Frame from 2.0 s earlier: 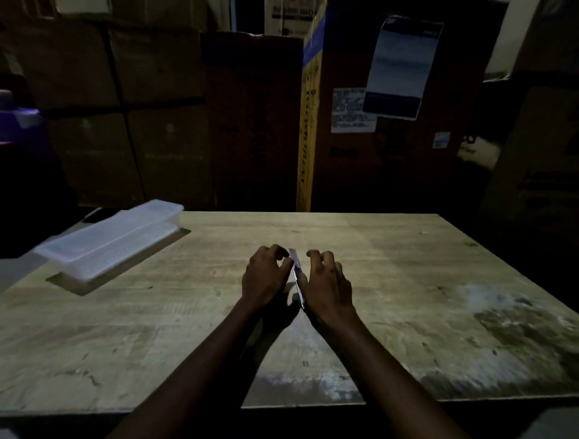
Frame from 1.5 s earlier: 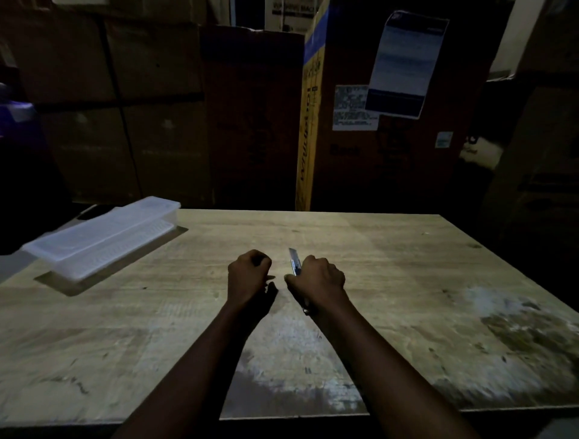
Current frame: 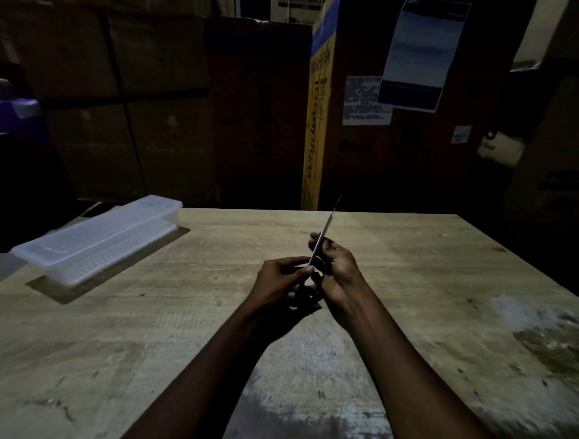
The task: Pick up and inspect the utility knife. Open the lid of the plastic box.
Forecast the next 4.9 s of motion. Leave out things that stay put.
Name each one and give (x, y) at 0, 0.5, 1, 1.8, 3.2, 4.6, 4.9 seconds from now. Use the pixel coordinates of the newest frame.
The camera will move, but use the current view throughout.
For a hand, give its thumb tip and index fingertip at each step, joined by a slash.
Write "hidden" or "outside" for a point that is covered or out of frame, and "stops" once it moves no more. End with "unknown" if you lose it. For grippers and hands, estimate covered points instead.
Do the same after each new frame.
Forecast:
metal utility knife: (321, 239) (311, 241) (302, 249) (277, 252) (265, 245) (238, 271) (239, 274)
left hand: (316, 269)/(318, 261) (305, 269)/(304, 266) (307, 268)/(307, 274) (280, 252)/(285, 257) (277, 246)/(274, 237) (231, 269)/(225, 274) (177, 244)/(176, 222)
right hand: (321, 242)/(309, 236) (321, 236)/(303, 234) (300, 251)/(294, 262) (290, 261)/(282, 271) (280, 277)/(282, 235) (252, 280)/(258, 287) (202, 256)/(208, 244)

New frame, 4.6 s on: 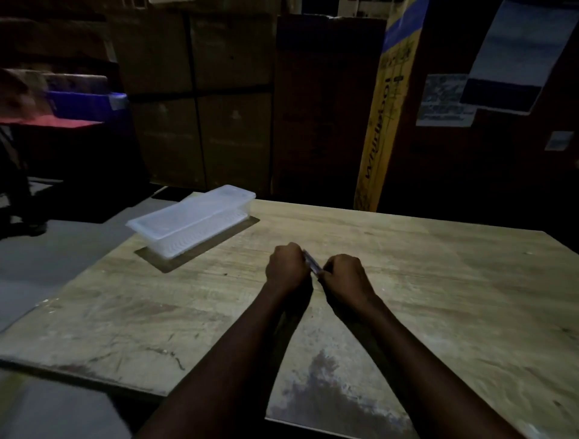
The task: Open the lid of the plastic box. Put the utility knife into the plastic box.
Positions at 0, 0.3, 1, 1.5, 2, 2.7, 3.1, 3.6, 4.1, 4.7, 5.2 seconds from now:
metal utility knife: (313, 264) (314, 268) (317, 275) (317, 275) (317, 275) (317, 275) (317, 275) (317, 275) (310, 263) (314, 267) (315, 247)
translucent plastic lid: (194, 211) (194, 211) (197, 211) (222, 225) (233, 226) (234, 220) (272, 232) (265, 261) (262, 257) stops
translucent plastic box: (198, 231) (198, 231) (208, 226) (228, 240) (244, 241) (248, 239) (213, 237) (207, 237) (202, 244) stops
left hand: (304, 262)/(297, 265) (261, 232)/(259, 213) (182, 240)/(114, 228) (219, 255)/(153, 245) (185, 279)/(172, 266) (191, 277)/(183, 277) (229, 266)/(167, 270) (225, 265)/(162, 268) (227, 262)/(149, 248) (299, 253)/(297, 248) (312, 252)/(309, 263)
right hand: (324, 274)/(328, 282) (280, 246)/(284, 236) (178, 242)/(172, 223) (206, 264)/(205, 241) (166, 261)/(192, 253) (168, 228)/(190, 235) (292, 233)/(284, 243) (290, 281)/(290, 294) (307, 264)/(318, 261) (318, 280)/(330, 278) (313, 262)/(322, 262)

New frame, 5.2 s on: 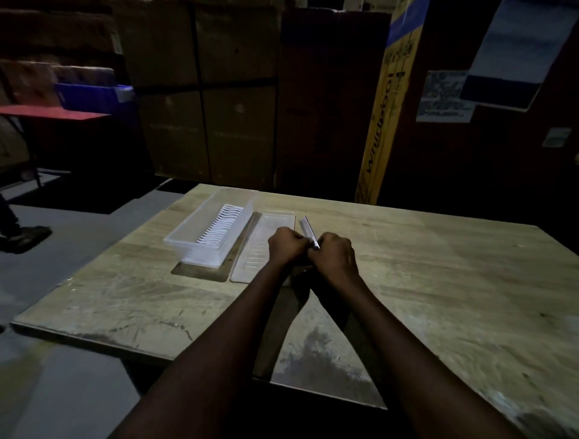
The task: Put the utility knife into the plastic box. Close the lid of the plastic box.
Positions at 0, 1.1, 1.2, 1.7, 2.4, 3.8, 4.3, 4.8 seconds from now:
metal utility knife: (312, 235) (206, 204) hidden hidden hidden hidden (215, 233) (215, 233)
translucent plastic lid: (261, 247) (261, 247) (261, 247) (261, 247) (261, 247) (287, 210) (250, 197) (212, 208)
left hand: (310, 240)/(306, 250) (202, 202)/(202, 203) (200, 209)/(203, 203) (201, 216)/(204, 208) (241, 187)/(239, 186) (269, 192)/(275, 199) (209, 195)/(213, 208) (167, 210)/(171, 216)
right hand: (310, 249)/(319, 250) (201, 213)/(214, 197) (204, 217)/(214, 207) (205, 232)/(213, 215) (240, 198)/(247, 191) (298, 222)/(299, 215) (261, 207)/(268, 198) (216, 214)/(226, 203)

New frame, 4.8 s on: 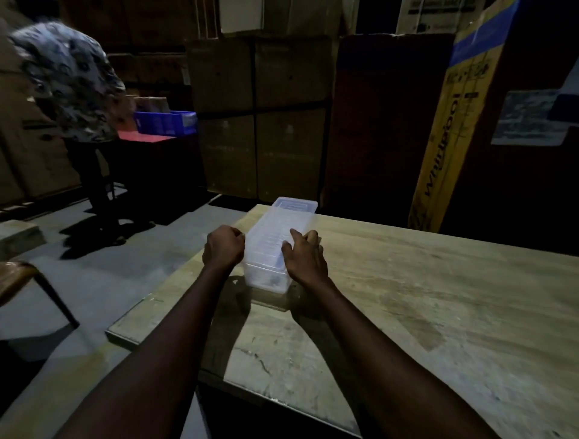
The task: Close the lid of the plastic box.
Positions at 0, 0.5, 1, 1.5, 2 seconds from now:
translucent plastic lid: (280, 233) (283, 240) (285, 238) (289, 243) (290, 244)
left hand: (240, 233)/(241, 239) (247, 241)/(248, 249) (251, 245)/(251, 236) (294, 227)/(283, 213) (295, 227)/(286, 215)
right hand: (285, 240)/(293, 228) (294, 247)/(297, 239) (294, 243)/(297, 241) (298, 223)/(306, 214) (297, 225)/(304, 216)

